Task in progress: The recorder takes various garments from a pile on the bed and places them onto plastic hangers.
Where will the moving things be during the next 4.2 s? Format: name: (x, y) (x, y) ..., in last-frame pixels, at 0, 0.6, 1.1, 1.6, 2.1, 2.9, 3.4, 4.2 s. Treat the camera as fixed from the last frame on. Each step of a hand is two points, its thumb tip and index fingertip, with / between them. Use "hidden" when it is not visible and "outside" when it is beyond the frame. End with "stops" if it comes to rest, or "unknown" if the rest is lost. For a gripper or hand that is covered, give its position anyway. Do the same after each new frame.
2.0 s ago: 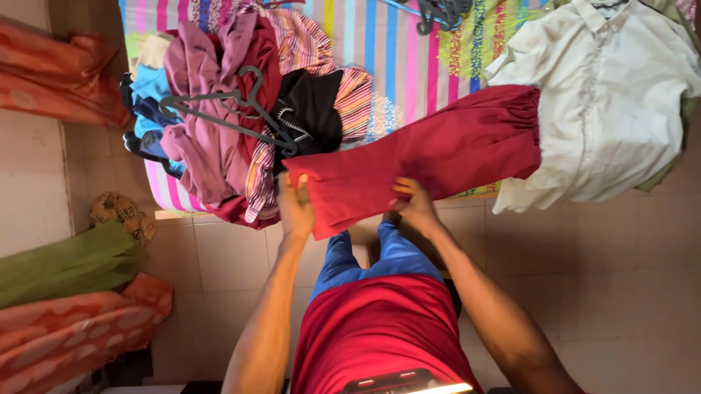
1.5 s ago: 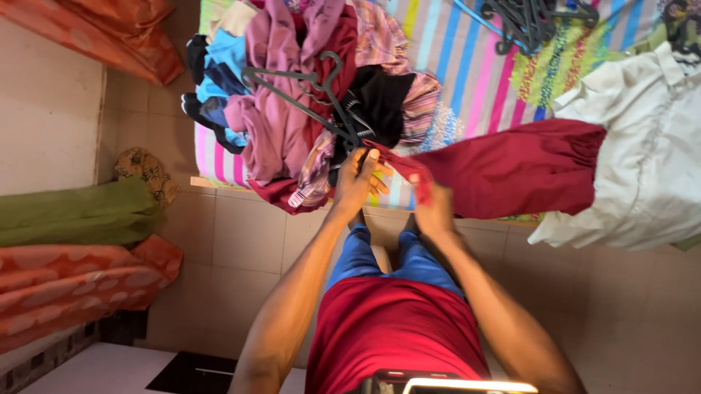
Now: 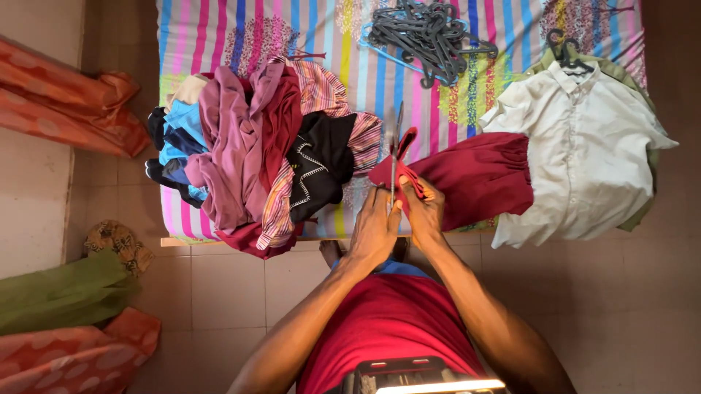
maroon trousers: (466, 178) (488, 187) (481, 190) (474, 188) (428, 182) (431, 168) (431, 167) (462, 182)
grey plastic hanger: (394, 159) (422, 169) (410, 169) (405, 174) (443, 169) (514, 129) (476, 93) (513, 42)
left hand: (399, 205)/(391, 200) (414, 230)/(411, 215) (395, 201)/(400, 205) (397, 192)/(396, 196) (357, 196)/(352, 177) (295, 216)/(283, 199) (353, 199)/(347, 185) (364, 92)/(360, 85)
right hand: (405, 182)/(401, 178) (465, 171)/(421, 176) (425, 187)/(412, 178) (414, 208)/(407, 191) (441, 191)/(438, 183) (507, 162)/(508, 152) (495, 154)/(483, 137) (609, 141)/(600, 123)

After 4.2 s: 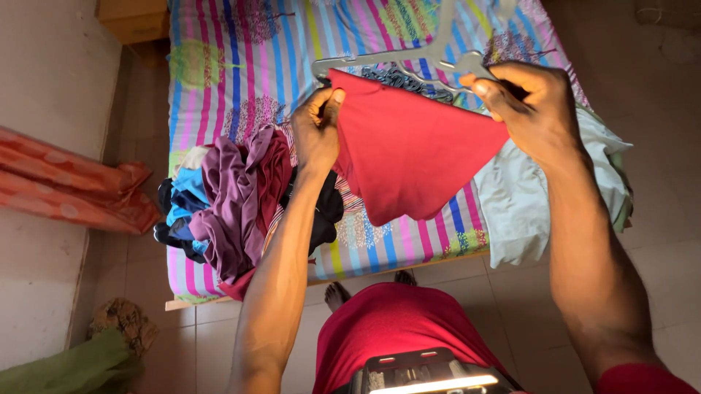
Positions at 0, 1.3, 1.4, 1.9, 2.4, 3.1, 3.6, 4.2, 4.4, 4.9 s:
maroon trousers: (411, 142) (382, 118) (379, 123) (394, 133) (392, 133) (389, 134) (371, 130) (363, 129) (370, 129) (371, 145)
grey plastic hanger: (427, 60) (373, 15) (370, 16) (387, 31) (411, 46) (382, 35) (372, 36) (348, 26) (363, 38) (370, 49)
left hand: (341, 97)/(338, 95) (327, 49)/(301, 66) (326, 52)/(297, 70) (344, 69)/(315, 80) (358, 65)/(332, 73) (337, 64)/(310, 77) (324, 61)/(297, 70) (306, 61)/(283, 72) (321, 68)/(298, 76) (326, 74)/(303, 80)
right hand: (478, 87)/(472, 80) (451, 75)/(459, 74) (451, 78)/(455, 82) (470, 64)/(462, 77) (461, 94)/(458, 92) (449, 95)/(450, 79) (431, 107)/(429, 99) (402, 139)/(401, 126) (411, 118)/(413, 102) (407, 116)/(409, 104)

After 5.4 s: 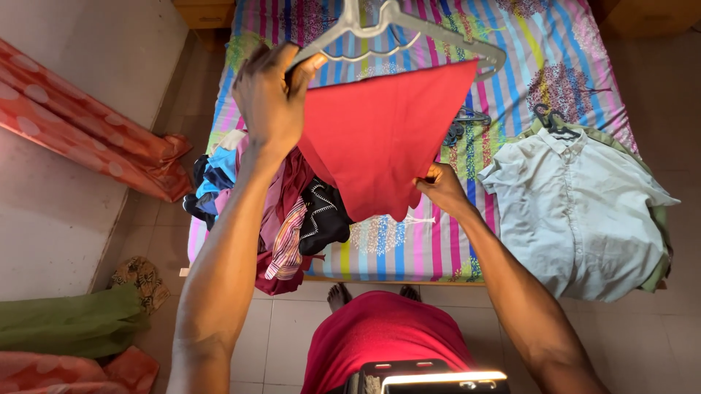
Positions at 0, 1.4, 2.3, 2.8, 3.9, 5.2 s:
maroon trousers: (378, 137) (374, 134) (493, 126) (478, 127) (410, 146) (385, 174)
grey plastic hanger: (370, 31) (379, 51) (525, 112) (434, 140) (372, 171) (347, 204)
maroon shirt: (294, 181) (294, 181) (294, 181) (294, 181) (313, 85) (229, 12)
left hand: (325, 61)/(301, 73) (346, 82)/(327, 89) (427, 167)/(420, 162) (392, 193)/(390, 187) (337, 181)/(327, 171) (350, 165)/(349, 165)
right hand: (411, 182)/(412, 180) (437, 153)/(446, 141) (531, 121)/(537, 110) (428, 164)/(434, 149) (374, 201)/(384, 187) (351, 121)/(341, 137)

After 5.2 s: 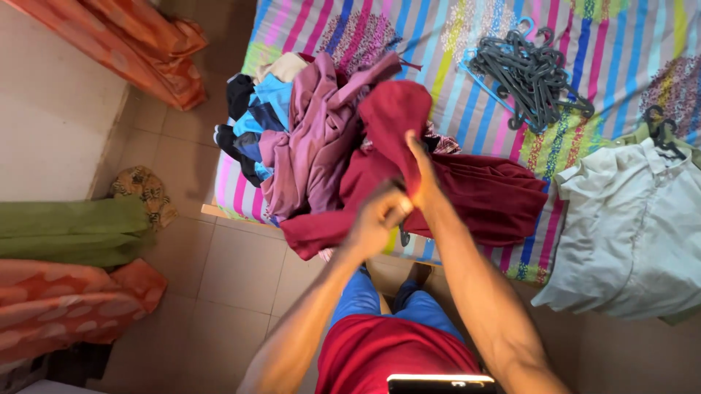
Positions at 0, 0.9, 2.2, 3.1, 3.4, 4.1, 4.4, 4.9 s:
maroon shirt: (383, 148) (385, 146) (413, 150) (444, 206) (465, 198) (375, 227) (390, 237) (369, 188)
left hand: (406, 209)/(405, 208) (280, 135)/(261, 101) (325, 98)/(299, 85) (381, 168)/(384, 126) (472, 210)/(456, 161) (347, 122)/(372, 136) (375, 143)/(395, 150) (345, 180)/(374, 176)
right hand: (416, 133)/(390, 141) outside (562, 66)/(542, 46) (570, 48)/(573, 36) (530, 67)/(523, 68) (437, 167)/(438, 178) (419, 207)/(405, 228) (385, 229)/(376, 226)

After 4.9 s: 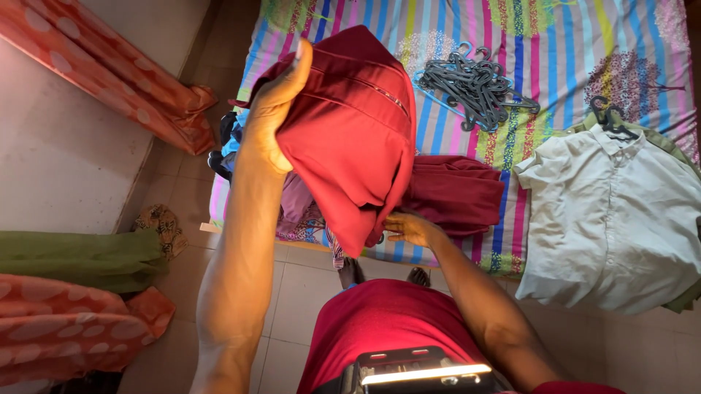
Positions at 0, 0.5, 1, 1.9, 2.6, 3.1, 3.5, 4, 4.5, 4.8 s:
maroon shirt: (350, 131) (333, 149) (356, 194) (368, 202) (371, 188) (356, 199) (337, 205) (289, 142) (317, 174) (308, 163)
left hand: (296, 44)/(318, 53) (249, 56)/(259, 71) (294, 114)/(306, 120) (350, 180)/(365, 177) (371, 166)/(363, 185) (359, 190)/(367, 194) (299, 177)/(314, 179) (293, 143)/(294, 141) (301, 169)/(298, 172) (282, 153)/(281, 155)
right hand: (390, 214)/(384, 213) (503, 136)/(452, 127) (440, 154)/(410, 157) (390, 183)/(388, 188) (410, 165)/(385, 165) (358, 207)/(364, 190) (383, 202)/(376, 202) (406, 194)/(407, 197) (401, 164)/(401, 166) (379, 159)/(380, 168)

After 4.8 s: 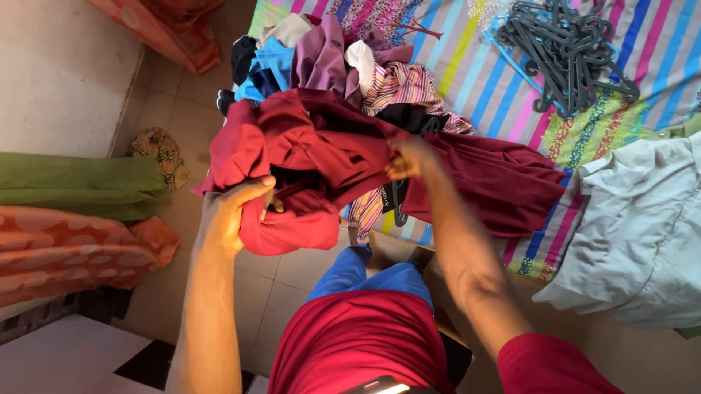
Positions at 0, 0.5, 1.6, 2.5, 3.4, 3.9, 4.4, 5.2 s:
maroon trousers: (493, 184) (493, 184) (495, 182) (456, 243) (387, 267) hidden hidden hidden
grey plastic hanger: (399, 192) (399, 192) (429, 178) hidden (428, 348) hidden hidden hidden
maroon shirt: (301, 159) (309, 168) (265, 183) (312, 190) (358, 168) (436, 161) (463, 144) (440, 165)
left hand: (268, 184)/(266, 182) (319, 193)/(317, 186) (227, 179)/(227, 185) (317, 123)/(321, 126) (407, 211)/(361, 196) (455, 272)/(417, 195) (426, 216)/(401, 208) (406, 171)/(408, 163)
right hand: (389, 142)/(388, 150) (416, 87)/(413, 79) (428, 174)/(427, 176) (595, 367)/(572, 284) (395, 242)/(404, 227) (412, 197)/(412, 174) (430, 193)/(425, 172) (463, 171)/(454, 147)

